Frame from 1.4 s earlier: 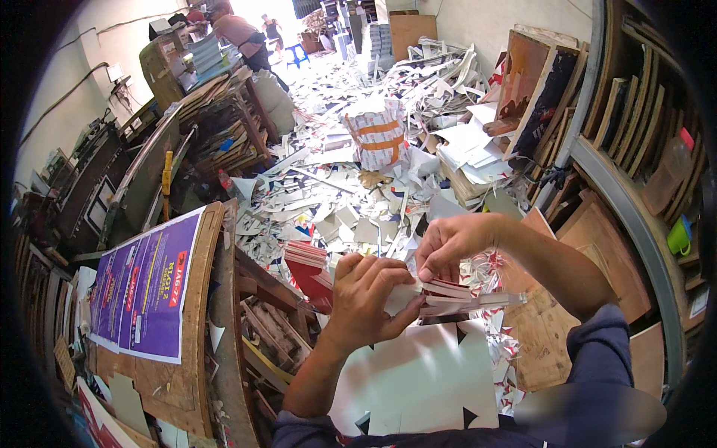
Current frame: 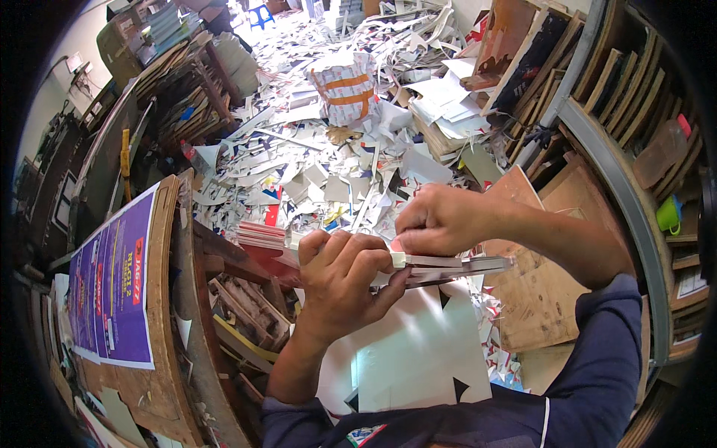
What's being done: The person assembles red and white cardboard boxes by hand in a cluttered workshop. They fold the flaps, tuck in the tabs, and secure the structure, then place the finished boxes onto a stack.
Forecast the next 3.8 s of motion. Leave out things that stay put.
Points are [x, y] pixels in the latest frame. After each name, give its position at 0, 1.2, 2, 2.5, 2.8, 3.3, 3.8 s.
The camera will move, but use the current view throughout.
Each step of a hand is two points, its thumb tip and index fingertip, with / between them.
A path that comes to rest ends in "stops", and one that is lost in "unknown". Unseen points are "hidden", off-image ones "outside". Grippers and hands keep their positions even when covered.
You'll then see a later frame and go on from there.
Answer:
stack of red and white box blanks: [387, 267] [376, 237] [376, 239] [377, 242] [377, 239] [367, 240] [377, 243]
left hand: [401, 269]/[383, 263] [388, 209]/[369, 186] [374, 217]/[354, 175] [379, 215]/[371, 201] [380, 210]/[372, 198] [372, 195]/[358, 184] [376, 215]/[370, 201]
right hand: [397, 246]/[414, 246] [410, 200]/[399, 172] [413, 205]/[408, 184] [405, 194]/[407, 187] [396, 189]/[400, 183] [399, 221]/[409, 209] [404, 211]/[397, 207]

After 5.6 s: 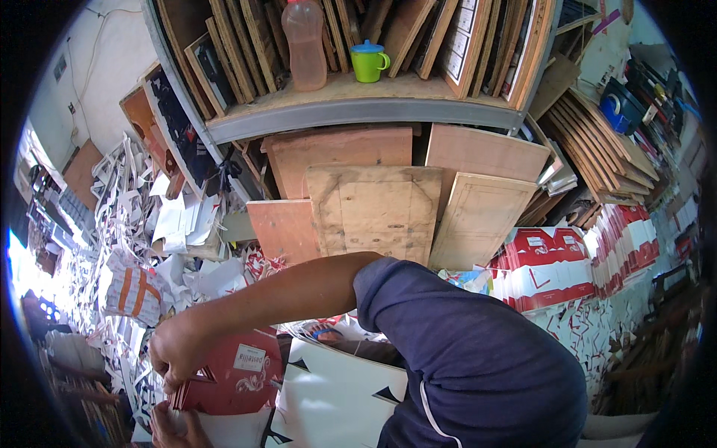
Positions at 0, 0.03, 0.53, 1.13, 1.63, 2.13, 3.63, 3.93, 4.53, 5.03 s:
stack of red and white box blanks: [224, 401] [224, 401] [213, 408] [231, 394] [248, 346] [245, 338] [244, 348] [246, 341] [235, 346] [241, 345]
bunch of cardboard offcut strips: hidden hidden hidden hidden hidden hidden [225, 331] [224, 331] [135, 207] hidden
left hand: [187, 407]/[163, 398] [186, 407]/[162, 398] [198, 406]/[180, 406] [199, 394]/[166, 386] [210, 353]/[178, 330] [207, 335]/[177, 314] [223, 347]/[188, 320] [219, 342]/[187, 319] [228, 340]/[196, 324] [228, 352]/[195, 328]
right hand: [177, 397]/[179, 380] [178, 397]/[180, 380] [185, 388]/[189, 373] [200, 386]/[185, 373] [206, 339]/[197, 326] [200, 319]/[196, 314] [224, 324]/[239, 320] [222, 322]/[238, 322] [150, 223]/[155, 206] [289, 274]/[280, 247]

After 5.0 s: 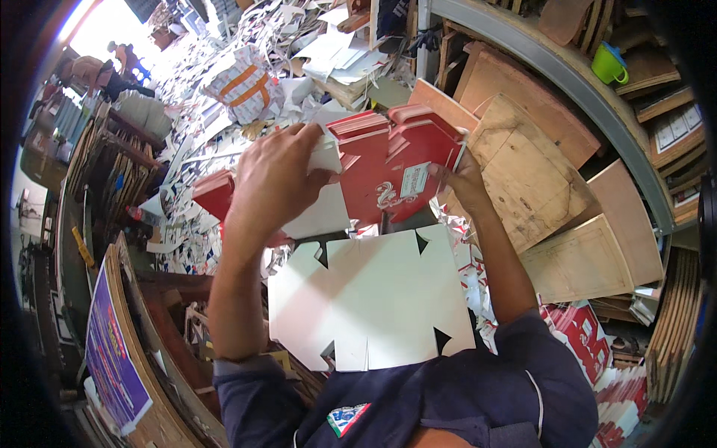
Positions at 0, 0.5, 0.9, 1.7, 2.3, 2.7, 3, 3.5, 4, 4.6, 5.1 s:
stack of red and white box blanks: [342, 185] [351, 179] [339, 160] [359, 138] [349, 159] [341, 185] [242, 158] [67, 334] [106, 360] [111, 351] [111, 351]
stack of red and white box blanks: [372, 300] [372, 300] [372, 300] [372, 300] [372, 300] [372, 300] [372, 300] [372, 300] [372, 300] [372, 300] [350, 175]
left hand: [328, 181]/[315, 136] [310, 188]/[298, 138] [276, 204]/[258, 186] [284, 176]/[281, 161] [273, 202]/[271, 183] [264, 220]/[265, 201] [175, 221]/[179, 200] [69, 356]/[77, 357] [107, 390]/[115, 388] [258, 383]/[235, 369] [254, 262]/[228, 249]
right hand: [437, 161]/[440, 134] [450, 174]/[454, 151] [446, 160]/[450, 139] [483, 122]/[481, 110] [469, 125]/[462, 118] [459, 136]/[444, 133] [449, 146]/[430, 155] [408, 157]/[400, 160] [373, 156]/[363, 157] [431, 249]/[421, 220] [467, 172]/[463, 158]

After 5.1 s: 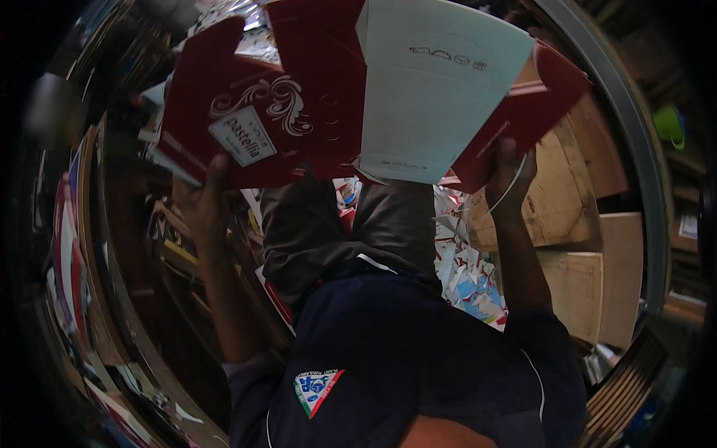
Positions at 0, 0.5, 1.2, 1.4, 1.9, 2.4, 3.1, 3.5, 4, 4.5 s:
stack of red and white box blanks: [364, 95] [401, 107] [389, 113] [382, 114] [390, 18] outside outside [126, 11] hidden hidden
thin white cardboard trim strips: [510, 185] [516, 192] [490, 189] [483, 190] [439, 54] hidden hidden hidden hidden hidden
left hand: [227, 161]/[205, 142] [264, 133]/[320, 111] [354, 165]/[364, 149] [351, 165]/[364, 147] [312, 75]/[339, 78] [281, 86]/[293, 92] [156, 39]/[161, 47] [106, 102]/[110, 111] unknown
right hand: [493, 142]/[493, 127] [501, 147]/[494, 136] [478, 152]/[479, 138] [473, 150]/[470, 139] [432, 24]/[440, 18] outside outside outside unknown

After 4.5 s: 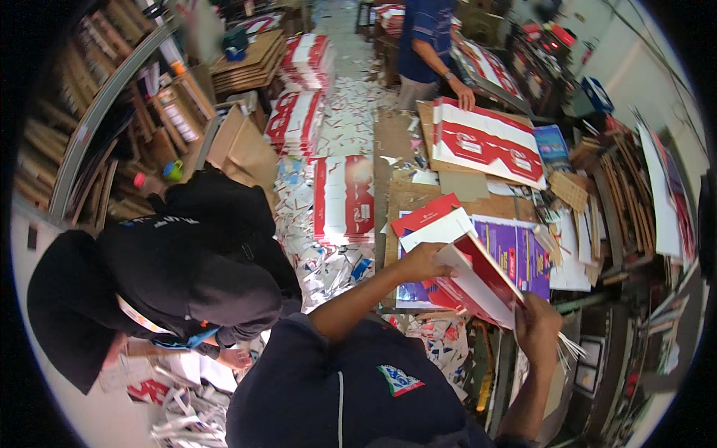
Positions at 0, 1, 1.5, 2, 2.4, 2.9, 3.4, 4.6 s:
stack of red and white box blanks: [473, 278] [395, 315] [289, 343] [203, 365] [319, 235] [468, 216] [469, 229] [465, 237]
thin white cardboard trim strips: [566, 345] [458, 283] [438, 243] hidden hidden hidden hidden hidden
left hand: [454, 277]/[459, 261] [340, 327]/[323, 305] [252, 354]/[241, 335] [186, 389]/[170, 378] [269, 264]/[254, 253] [403, 238]/[377, 221] [472, 239]/[482, 223] [469, 225]/[475, 215]
right hand: [517, 308]/[522, 298] [455, 280]/[444, 282] [449, 174]/[440, 169] [316, 315]/[306, 288] [402, 267]/[392, 254] [497, 248]/[497, 239] [491, 254]/[497, 243] [487, 225]/[494, 227]

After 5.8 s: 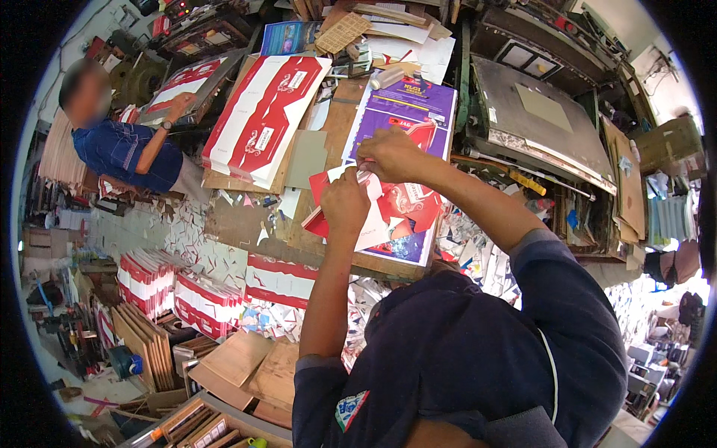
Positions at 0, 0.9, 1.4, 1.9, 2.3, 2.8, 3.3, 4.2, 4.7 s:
left hand: [363, 185]/[352, 176] [361, 182]/[345, 164] [359, 183]/[344, 161] [362, 186]/[345, 163] [363, 184]/[351, 168] [360, 183]/[349, 172] [358, 185]/[350, 174] [373, 175]/[366, 162] [372, 187]/[365, 164]
right hand: [368, 169]/[364, 163] [376, 181]/[364, 161] [363, 176]/[362, 167] [361, 172]/[363, 165] [409, 104]/[409, 105] [387, 120]/[384, 117] [400, 179]/[391, 145] [373, 156]/[374, 148] [367, 160]/[376, 175]

